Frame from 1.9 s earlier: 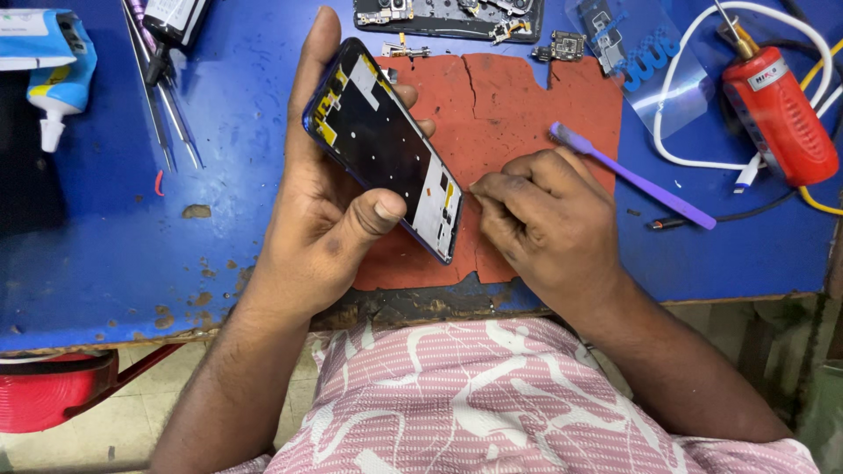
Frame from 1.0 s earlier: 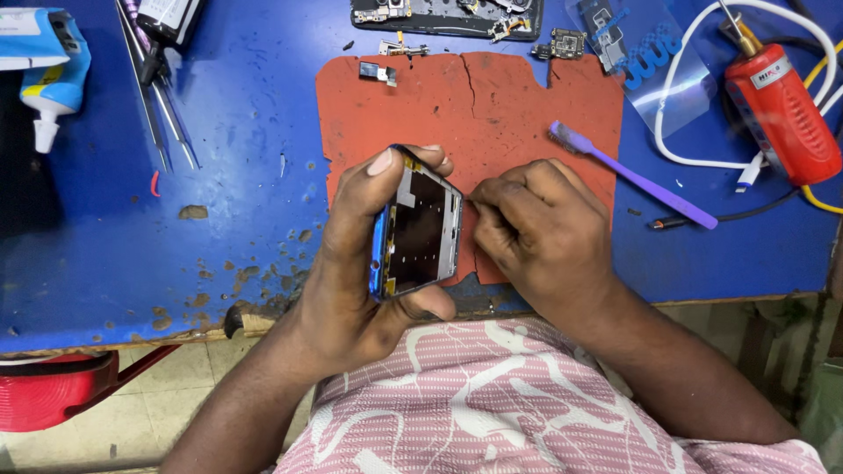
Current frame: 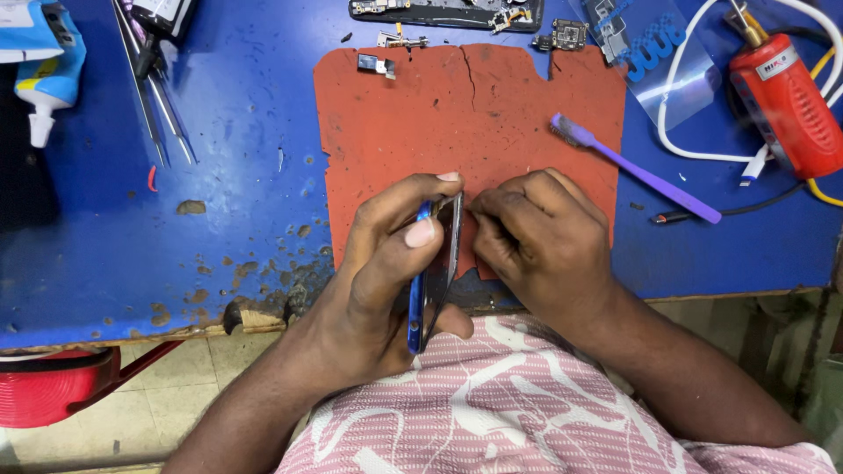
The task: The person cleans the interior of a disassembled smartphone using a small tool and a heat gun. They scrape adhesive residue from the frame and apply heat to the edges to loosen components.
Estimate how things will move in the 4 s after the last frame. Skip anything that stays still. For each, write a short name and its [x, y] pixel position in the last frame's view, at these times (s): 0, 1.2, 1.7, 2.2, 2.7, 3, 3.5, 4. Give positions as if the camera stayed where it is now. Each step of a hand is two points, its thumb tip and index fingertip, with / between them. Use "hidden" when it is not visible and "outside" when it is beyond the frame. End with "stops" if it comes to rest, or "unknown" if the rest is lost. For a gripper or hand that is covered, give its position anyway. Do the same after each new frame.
blue smartphone frame: [433, 270] [429, 244] [419, 242] [446, 280] [456, 286] [438, 285] [329, 223] [325, 205]
purple toothbrush: [635, 170] [635, 170] [635, 170] [635, 170] [635, 170] [635, 170] [646, 190] [508, 264]
left hand: [473, 317]/[447, 223] [471, 308]/[409, 210] [463, 287]/[422, 200] [475, 352]/[480, 347] [477, 401]/[454, 292] [469, 371]/[444, 314] [367, 296]/[177, 186] [327, 286]/[172, 145]
right hand: [476, 223]/[478, 202] [474, 230]/[476, 209] [470, 247]/[472, 224] [472, 250]/[474, 229] [480, 258]/[482, 248] [493, 264]/[487, 244] [633, 194]/[633, 165] [500, 265]/[502, 247]

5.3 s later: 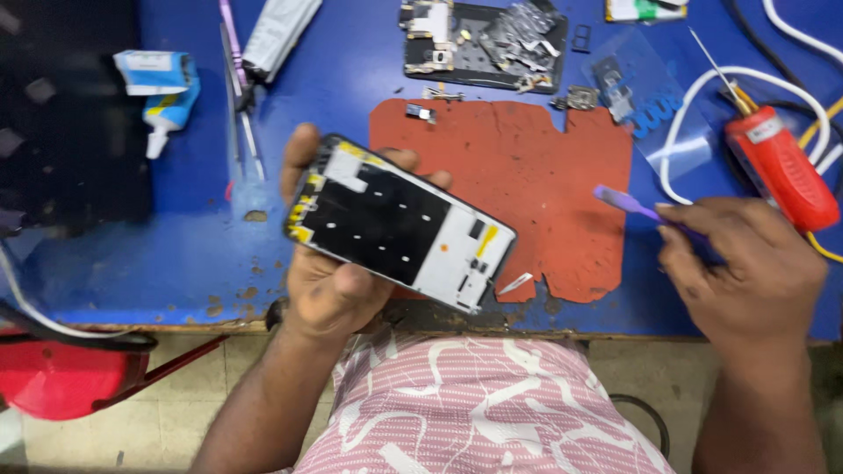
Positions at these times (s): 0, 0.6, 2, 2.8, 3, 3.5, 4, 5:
blue smartphone frame: [399, 224] [409, 244] [433, 226] [479, 199] [481, 210] [496, 210] [495, 227] [496, 238]
left hand: [355, 280]/[309, 133] [362, 289]/[362, 129] [431, 244]/[382, 123] [440, 216]/[403, 119] [423, 219]/[401, 134] [419, 207]/[430, 163] [436, 216]/[416, 199] [442, 290]/[441, 195]
right hand: [676, 224]/[683, 213] [675, 220]/[676, 208] [488, 353]/[505, 259] [554, 262]/[535, 199] [556, 265]/[538, 205] [528, 274]/[569, 186] [495, 281]/[544, 201] [522, 289]/[528, 216]

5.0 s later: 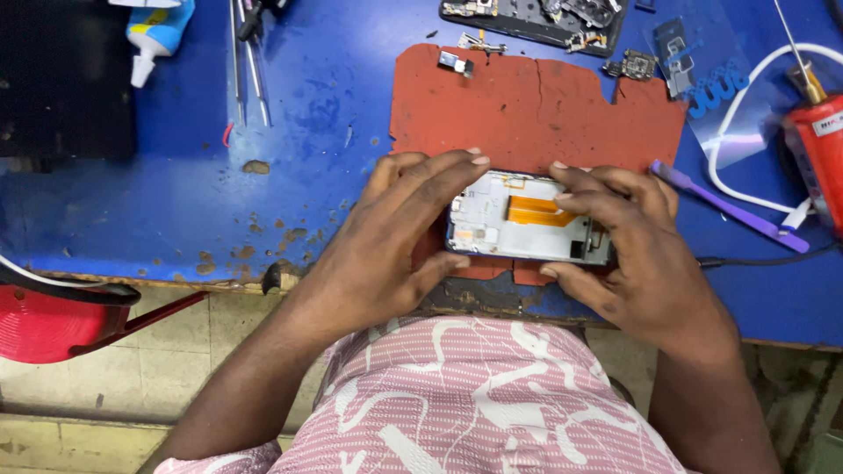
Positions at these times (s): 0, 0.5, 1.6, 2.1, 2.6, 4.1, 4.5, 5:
blue smartphone frame: [527, 219] [554, 232] [530, 226] [526, 221] [534, 213] [531, 214] [530, 215] [544, 212]
left hand: [461, 270]/[476, 165] [540, 313]/[517, 205] [448, 216]/[442, 165] [442, 216]/[440, 162] [440, 215]/[457, 175] [436, 213]/[452, 159] [435, 212]/[450, 162] [416, 200]/[428, 151]
right hand: [544, 275]/[563, 198] [570, 277]/[592, 204] [526, 269]/[572, 240] [518, 272]/[567, 230] [531, 266]/[590, 215] [531, 257]/[591, 218] [532, 257]/[590, 217] [550, 262]/[592, 202]

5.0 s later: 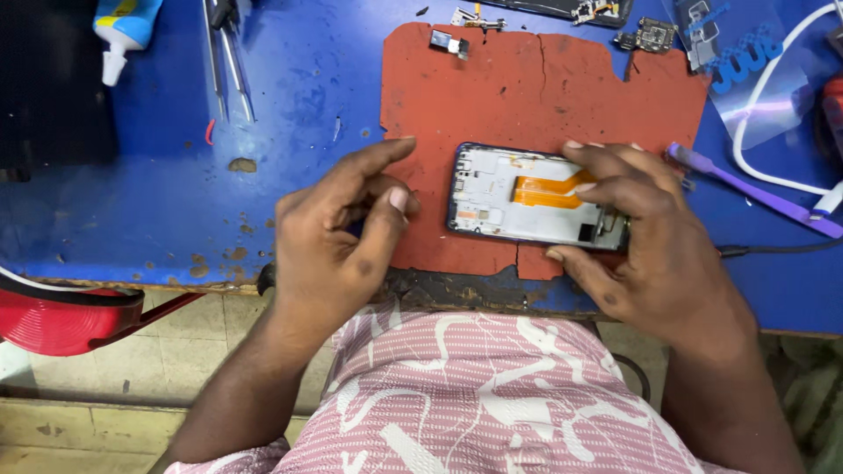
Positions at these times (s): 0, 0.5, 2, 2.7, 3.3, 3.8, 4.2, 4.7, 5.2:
left hand: [395, 192]/[404, 137] [443, 250]/[461, 138] [450, 247]/[468, 135] [453, 252]/[473, 136] [454, 247]/[468, 137] [454, 248]/[466, 142] [453, 247]/[469, 141] [456, 245]/[471, 138] [445, 247]/[467, 134]
right hand: [545, 250]/[588, 185] [836, 174]/[836, 165] [692, 207]/[704, 201] [641, 224]/[657, 212] [603, 262]/[610, 236] [622, 246]/[621, 225] [624, 248]/[625, 225] [629, 264]/[629, 246] [754, 207]/[791, 181]

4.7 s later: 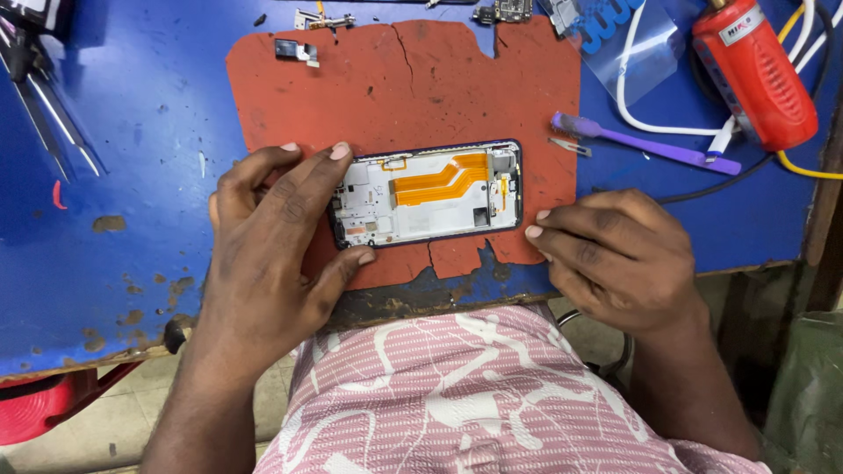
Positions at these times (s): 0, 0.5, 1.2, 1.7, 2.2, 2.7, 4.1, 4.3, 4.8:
blue smartphone frame: [425, 195] [419, 197] [425, 184] [435, 182] [433, 182] [432, 184] [387, 206] [384, 209] [371, 213]
red electric tool with metal rod: [755, 70] [755, 70] [616, 223] [587, 232] [595, 244] [603, 252] [559, 232] [536, 238] [485, 253]
left hand: [369, 257]/[342, 151] [358, 260]/[334, 149] [402, 277]/[349, 188] [417, 283]/[365, 203] [418, 284]/[361, 199] [415, 275]/[362, 198] [346, 268]/[310, 172] [344, 263]/[306, 171] [320, 264]/[287, 179]
right hand: [546, 243]/[536, 226] [654, 164]/[676, 134] [580, 226]/[628, 183] [558, 239]/[599, 195] [563, 256]/[612, 207] [572, 267]/[615, 210] [577, 247]/[569, 201] [556, 261]/[552, 205] [512, 266]/[511, 212]

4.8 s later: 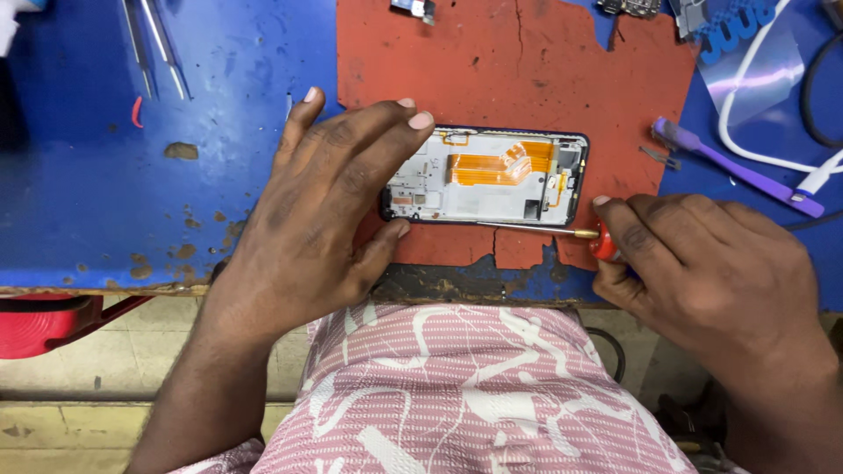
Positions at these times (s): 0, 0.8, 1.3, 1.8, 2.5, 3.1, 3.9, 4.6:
blue smartphone frame: [483, 178] [476, 181] [479, 180] [475, 181] [475, 181] [474, 183] [511, 147] [521, 143]
red electric tool with metal rod: [605, 242] [556, 245] [527, 250] [513, 251] [517, 256] [565, 235] [560, 287] [540, 294]
left hand: [401, 225]/[418, 120] [361, 223]/[401, 121] [359, 228]/[402, 122] [359, 228]/[399, 121] [357, 229]/[396, 122] [409, 232]/[366, 102] [470, 259]/[421, 150] [473, 253]/[430, 158]
right hand: [599, 263]/[617, 206] [562, 264]/[570, 214] [534, 266]/[538, 215] [519, 265]/[522, 212] [520, 273]/[522, 218] [547, 247]/[563, 191] [540, 302]/[559, 241] [522, 311]/[552, 250]

